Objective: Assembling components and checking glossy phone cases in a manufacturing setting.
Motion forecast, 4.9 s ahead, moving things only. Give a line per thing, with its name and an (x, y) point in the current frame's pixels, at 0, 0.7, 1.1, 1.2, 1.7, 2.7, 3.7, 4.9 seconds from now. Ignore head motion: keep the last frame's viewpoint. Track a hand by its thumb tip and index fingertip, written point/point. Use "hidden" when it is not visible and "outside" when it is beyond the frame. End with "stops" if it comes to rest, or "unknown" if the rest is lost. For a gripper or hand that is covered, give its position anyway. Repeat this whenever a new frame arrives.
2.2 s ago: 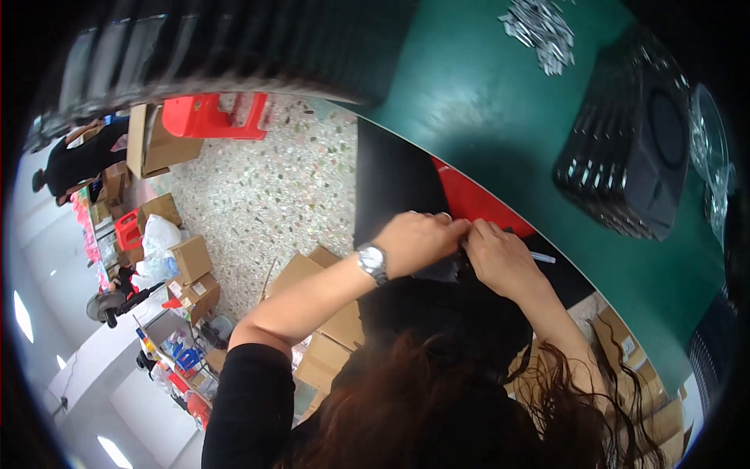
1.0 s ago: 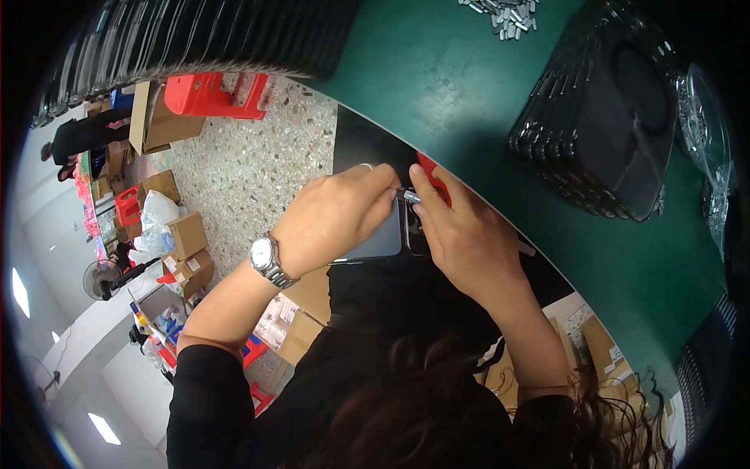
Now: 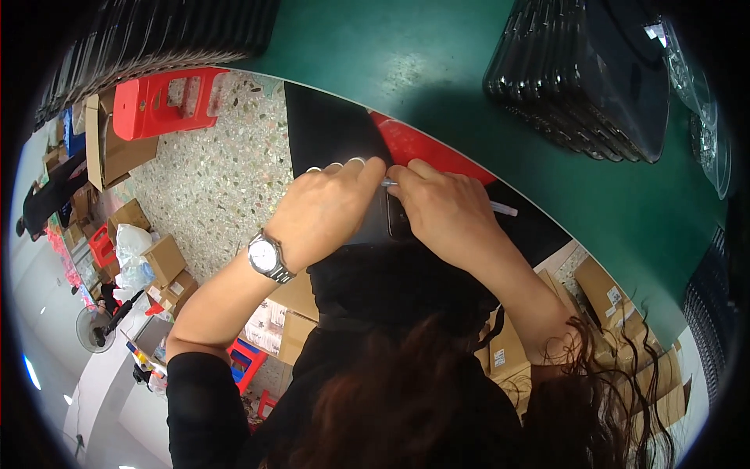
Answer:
glossy dark phone case: (375, 220) (371, 220) (369, 219) (366, 218) (364, 219) (317, 209) hidden hidden
glossy dark phone case: (630, 68) (630, 68) (630, 68) (630, 68) (630, 68) (630, 68) (630, 68) (631, 28)
thin pale blue pen-like tool: (449, 197) (430, 187) (432, 184) (430, 186) (441, 184) (391, 189) (449, 154) (465, 157)
left hand: (366, 186)/(369, 175) (368, 182)/(366, 174) (373, 180)/(370, 170) (372, 181)/(367, 172) (367, 183)/(362, 175) (315, 248)/(316, 197) unknown
right hand: (395, 193)/(399, 180) (392, 182)/(390, 169) (393, 177)/(393, 170) (392, 178)/(394, 171) (392, 191)/(387, 162) (363, 192)/(354, 154) (431, 145)/(430, 133) (441, 147)/(440, 131)

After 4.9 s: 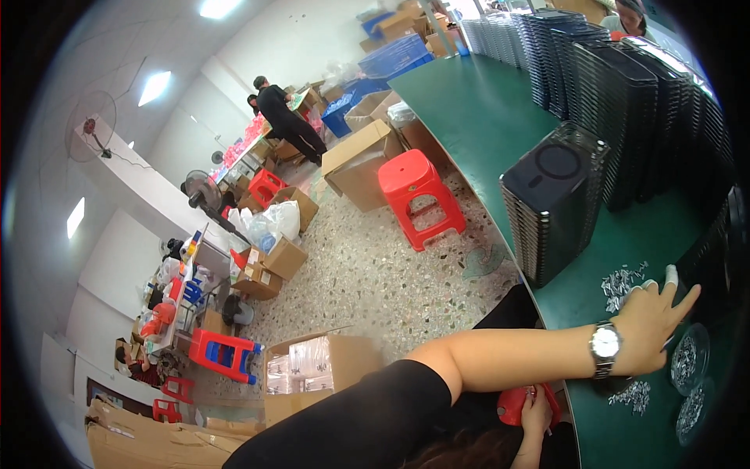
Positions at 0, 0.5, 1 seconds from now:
glossy dark phone case: (648, 340) (441, 336) hidden
thin pale blue pen-like tool: (537, 410) (506, 419) (517, 407)
left hand: (648, 349)/(686, 283) (448, 301)/(468, 314) (224, 280)/(223, 291)
right hand: (530, 395)/(537, 386) (493, 407)/(494, 402) (624, 455)/(599, 410)

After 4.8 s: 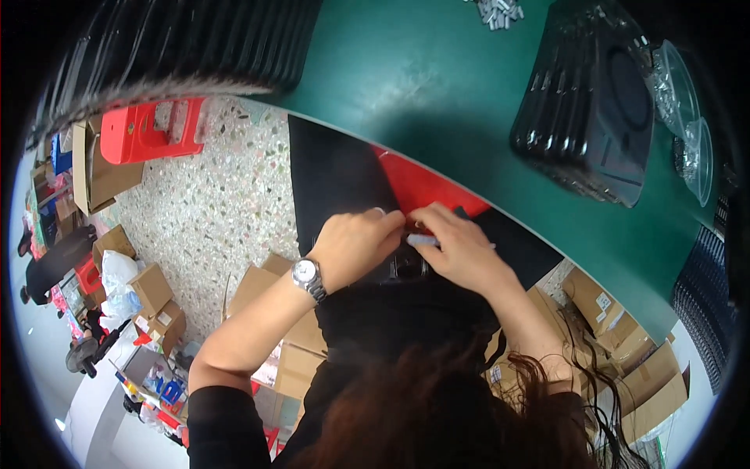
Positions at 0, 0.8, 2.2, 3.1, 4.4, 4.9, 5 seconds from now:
glossy dark phone case: (390, 264) (381, 257) (398, 254) (418, 241) (366, 256) hidden hidden
thin pale blue pen-like tool: (449, 244) (441, 244) (497, 339) (445, 220) (435, 220) hidden hidden
left hand: (394, 233)/(394, 227) (371, 232)/(377, 227) (390, 229)/(393, 219) (408, 226)/(401, 223) (389, 229)/(390, 226) unknown
right hand: (418, 239)/(418, 219) (398, 237)/(400, 232) (456, 328)/(443, 313) (421, 224)/(425, 218) (409, 223)/(404, 207) (443, 180)/(439, 162) (439, 177)/(436, 160)

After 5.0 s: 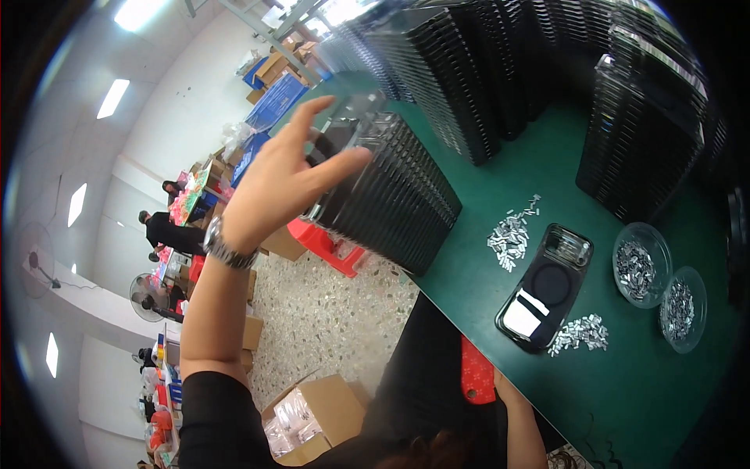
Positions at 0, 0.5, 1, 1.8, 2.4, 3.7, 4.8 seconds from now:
glossy dark phone case: (340, 135) (328, 158) stops
glossy dark phone case: (546, 287) (546, 287) (562, 269) (440, 376) (443, 373) (453, 401) (448, 402)
thin pale blue pen-like tool: hidden hidden hidden (562, 296) (558, 198) (492, 398) (495, 413)
left hand: (362, 154)/(327, 104) (474, 280)/(449, 135) (569, 292)/(576, 205) (443, 348)/(444, 345) (449, 351)/(452, 346) (459, 383)/(462, 378) (455, 385)/(459, 382)
right hand: (491, 354)/(493, 342) (488, 344)/(490, 333) (481, 351)/(483, 340) (553, 299)/(547, 277) (551, 206)/(560, 203) (469, 392)/(476, 384) (469, 399)/(473, 387)

